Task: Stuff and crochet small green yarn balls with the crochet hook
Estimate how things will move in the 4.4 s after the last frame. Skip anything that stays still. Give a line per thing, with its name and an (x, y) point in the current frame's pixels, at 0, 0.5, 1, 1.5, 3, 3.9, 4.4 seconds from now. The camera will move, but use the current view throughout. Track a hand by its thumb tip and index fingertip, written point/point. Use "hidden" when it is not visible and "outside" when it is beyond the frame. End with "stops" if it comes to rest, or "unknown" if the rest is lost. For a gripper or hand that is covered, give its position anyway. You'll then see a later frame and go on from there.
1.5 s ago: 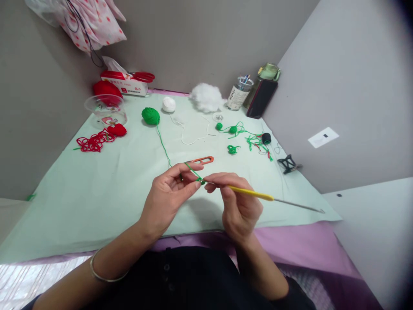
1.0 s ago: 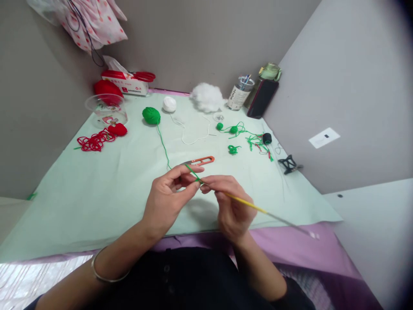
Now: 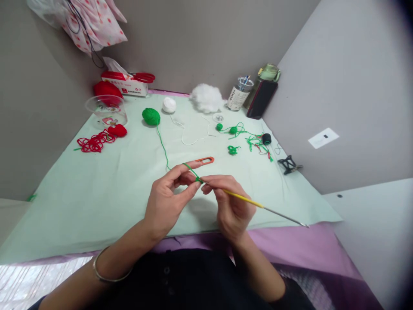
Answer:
yellow-handled crochet hook: (244, 199) (247, 211) (246, 202) (245, 189) (241, 194) (220, 221) (247, 183)
left hand: (200, 181)/(202, 167) (201, 184)/(198, 182) (206, 181)/(207, 165) (210, 186)/(213, 169) (205, 177)/(210, 167) (208, 180)/(208, 162) (210, 186)/(209, 164)
right hand: (216, 188)/(207, 186) (217, 194)/(208, 190) (218, 191)/(210, 186) (221, 184)/(213, 182) (217, 183)/(210, 178) (210, 190)/(201, 185) (223, 178)/(215, 177)

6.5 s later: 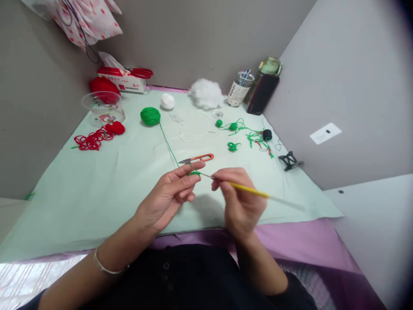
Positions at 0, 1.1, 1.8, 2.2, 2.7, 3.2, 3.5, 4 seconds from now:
yellow-handled crochet hook: (247, 189) (253, 184) (260, 187) (244, 178) (253, 178) (241, 204) (245, 183) (245, 180)
small green crochet piece: (196, 175) (202, 183) (196, 176) (203, 182) stops
right hand: (218, 182)/(210, 177) (227, 181)/(215, 180) (227, 181)/(217, 178) (220, 176)/(212, 174) (229, 177)/(217, 178) (215, 187)/(205, 182) (219, 177)/(209, 175) (224, 176)/(215, 175)

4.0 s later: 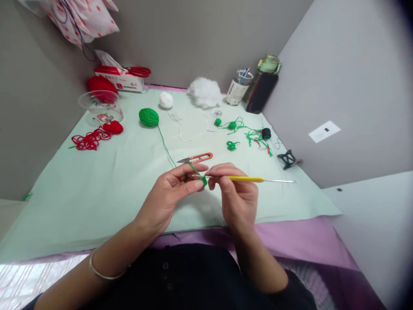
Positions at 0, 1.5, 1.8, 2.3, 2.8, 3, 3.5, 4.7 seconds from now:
yellow-handled crochet hook: (245, 179) (250, 193) (256, 182) (223, 211) (243, 176) (248, 171) (244, 204) (244, 179)
right hand: (224, 175)/(214, 174) (223, 186)/(214, 182) (232, 180)/(222, 180) (210, 186)/(203, 178) (221, 175)/(212, 172) (230, 173)/(219, 174) (214, 190)/(202, 184) (219, 175)/(210, 172)

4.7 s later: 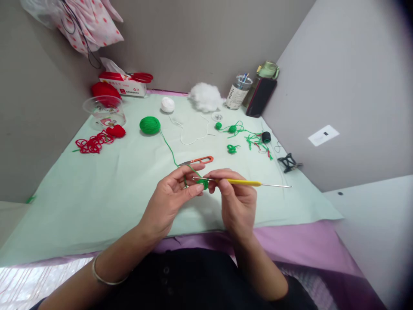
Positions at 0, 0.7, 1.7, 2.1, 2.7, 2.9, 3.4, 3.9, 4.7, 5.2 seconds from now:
yellow-handled crochet hook: (243, 183) (249, 178) (237, 200) (249, 181) (248, 173) (245, 180) (247, 174) (249, 210) (241, 191) (242, 183)
right hand: (218, 178)/(210, 176) (230, 178)/(219, 179) (210, 188)/(201, 182) (228, 177)/(219, 177) (234, 173)/(224, 177) (226, 178)/(217, 179) (232, 175)/(220, 179) (219, 196)/(207, 194) (216, 184)/(206, 181) (223, 179)/(213, 178)

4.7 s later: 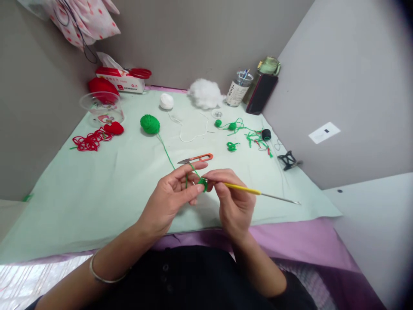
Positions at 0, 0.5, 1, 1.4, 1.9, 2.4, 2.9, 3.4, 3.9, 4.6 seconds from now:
yellow-handled crochet hook: (242, 189) (243, 180) (248, 175) (255, 184) (250, 206) (255, 184) (254, 188) (245, 173) (240, 210) (220, 214)
small green crochet piece: (203, 183) (202, 184) (203, 186) (202, 185) (201, 183) (203, 184) (197, 178) (203, 185) (200, 184) (200, 181)
left hand: (209, 184)/(209, 164) (204, 179)/(205, 165) (204, 184)/(205, 166) (203, 184)/(204, 167) (204, 182)/(202, 168) (204, 180)/(205, 163) (201, 177)/(204, 168) (206, 183)/(206, 168) (205, 186)/(202, 165) (205, 179)/(205, 162)
right hand: (216, 181)/(207, 178) (223, 176)/(213, 175) (230, 176)/(218, 177) (230, 182)/(218, 180) (221, 194)/(207, 189) (229, 181)/(218, 179) (222, 181)/(213, 176) (229, 174)/(218, 175) (211, 192)/(200, 186) (207, 188)/(200, 179)

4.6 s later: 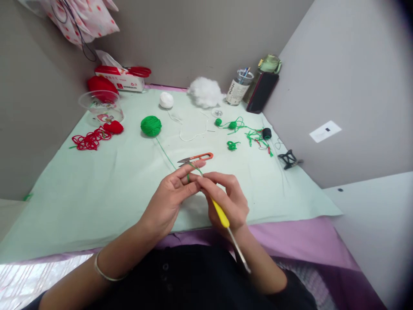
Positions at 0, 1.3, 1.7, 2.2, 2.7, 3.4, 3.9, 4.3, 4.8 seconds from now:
yellow-handled crochet hook: (220, 214) (232, 211) (241, 186) (242, 182) (247, 174) (253, 194) (216, 217) (242, 183) (252, 182)
right hand: (208, 187)/(200, 178) (212, 187)/(203, 181) (211, 182)/(202, 176) (221, 176)/(212, 174) (230, 175)/(217, 177) (221, 185)/(210, 180) (206, 189)/(197, 182) (219, 177)/(211, 175) (228, 180)/(215, 179)

